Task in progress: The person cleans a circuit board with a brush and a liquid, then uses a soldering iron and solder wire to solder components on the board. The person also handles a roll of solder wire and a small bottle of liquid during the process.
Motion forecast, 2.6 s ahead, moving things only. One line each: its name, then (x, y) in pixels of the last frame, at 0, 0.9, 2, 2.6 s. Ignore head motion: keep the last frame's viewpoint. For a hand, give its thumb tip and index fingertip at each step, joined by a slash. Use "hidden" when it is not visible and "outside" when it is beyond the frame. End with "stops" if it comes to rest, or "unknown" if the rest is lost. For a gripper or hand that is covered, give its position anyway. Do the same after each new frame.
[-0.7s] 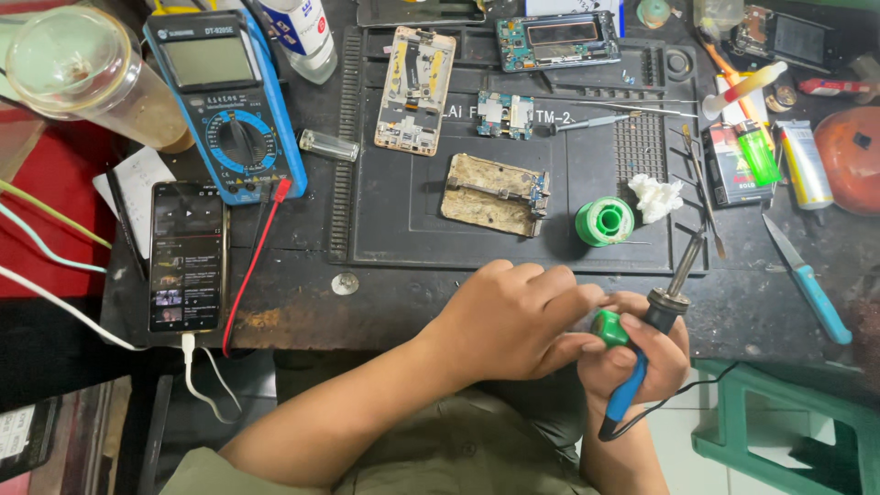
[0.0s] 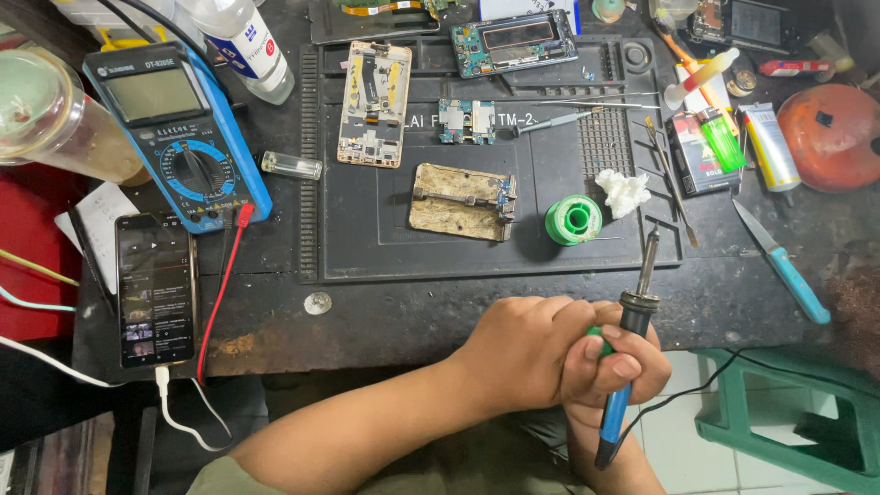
blue-handled soldering iron: (633, 327) (632, 324) (641, 312) (655, 325)
small green container: (600, 340) (600, 337) (595, 312) (599, 317)
left hand: (594, 344)/(584, 329) (595, 351)/(582, 327) (570, 336)/(608, 298) (593, 325)/(609, 297)
right hand: (613, 351)/(620, 342) (603, 351)/(611, 338) (584, 336)/(623, 330) (588, 331)/(623, 337)

